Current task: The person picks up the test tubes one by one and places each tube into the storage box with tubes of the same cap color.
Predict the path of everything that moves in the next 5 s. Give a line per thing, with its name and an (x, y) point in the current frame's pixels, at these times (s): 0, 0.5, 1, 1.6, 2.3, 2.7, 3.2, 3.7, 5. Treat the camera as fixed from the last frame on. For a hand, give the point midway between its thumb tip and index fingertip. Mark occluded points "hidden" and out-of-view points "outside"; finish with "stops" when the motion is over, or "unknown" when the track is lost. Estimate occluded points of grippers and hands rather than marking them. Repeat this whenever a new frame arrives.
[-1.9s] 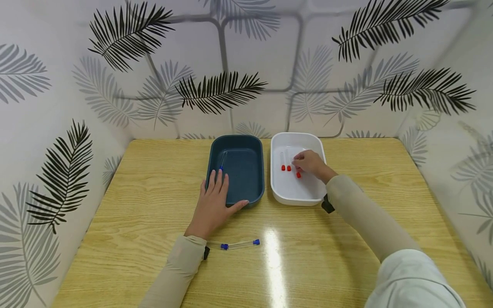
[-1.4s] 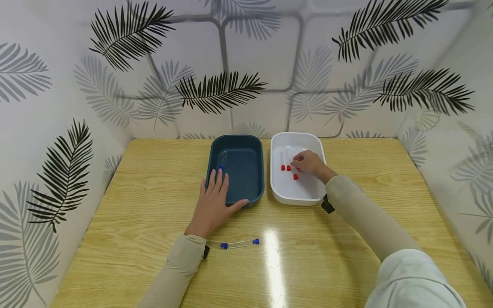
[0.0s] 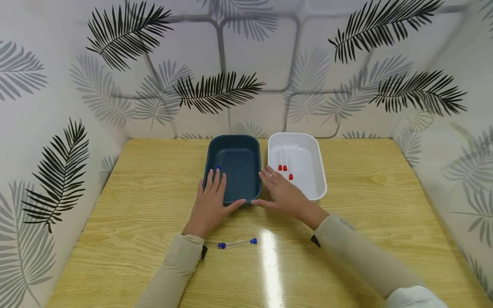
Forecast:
blue-capped test tube: (241, 243) (241, 243) (241, 243) (241, 243) (241, 243) (241, 243) (244, 240) (244, 241) (246, 211)

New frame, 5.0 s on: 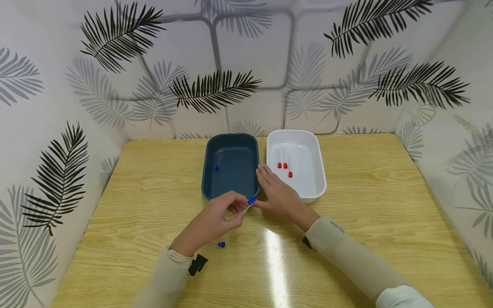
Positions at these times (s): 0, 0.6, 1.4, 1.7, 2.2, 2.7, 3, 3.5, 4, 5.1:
blue-capped test tube: (243, 210) (229, 155) (231, 135) (235, 141) (236, 149) (236, 157) (236, 158) (236, 158) (235, 159) (248, 163)
left hand: (247, 206) (235, 152) (236, 134) (240, 138) (241, 147) (241, 153) stops

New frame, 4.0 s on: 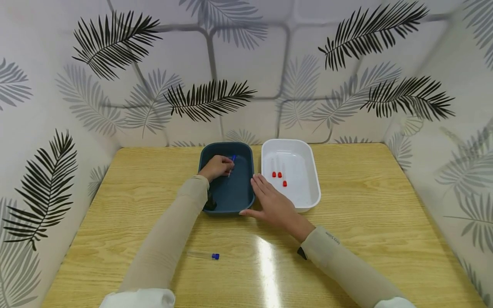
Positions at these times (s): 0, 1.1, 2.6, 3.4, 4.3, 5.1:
blue-capped test tube: (230, 167) (243, 170) stops
left hand: (236, 163) (237, 163) (235, 167) (212, 236) (211, 247) (212, 247)

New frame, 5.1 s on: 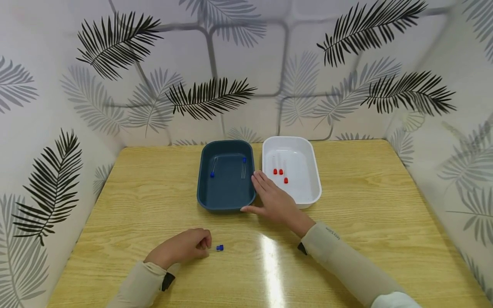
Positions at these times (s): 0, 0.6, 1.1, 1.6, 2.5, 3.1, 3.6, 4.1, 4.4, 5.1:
blue-capped test tube: (210, 249) (212, 249) (222, 229) (226, 187) (225, 138) (221, 133) (223, 141) (231, 154) (231, 154) (230, 159)
left hand: (213, 243) (216, 242) (226, 225) (230, 186) (230, 139) (227, 135) (228, 141) (235, 152) (236, 153) (235, 159)

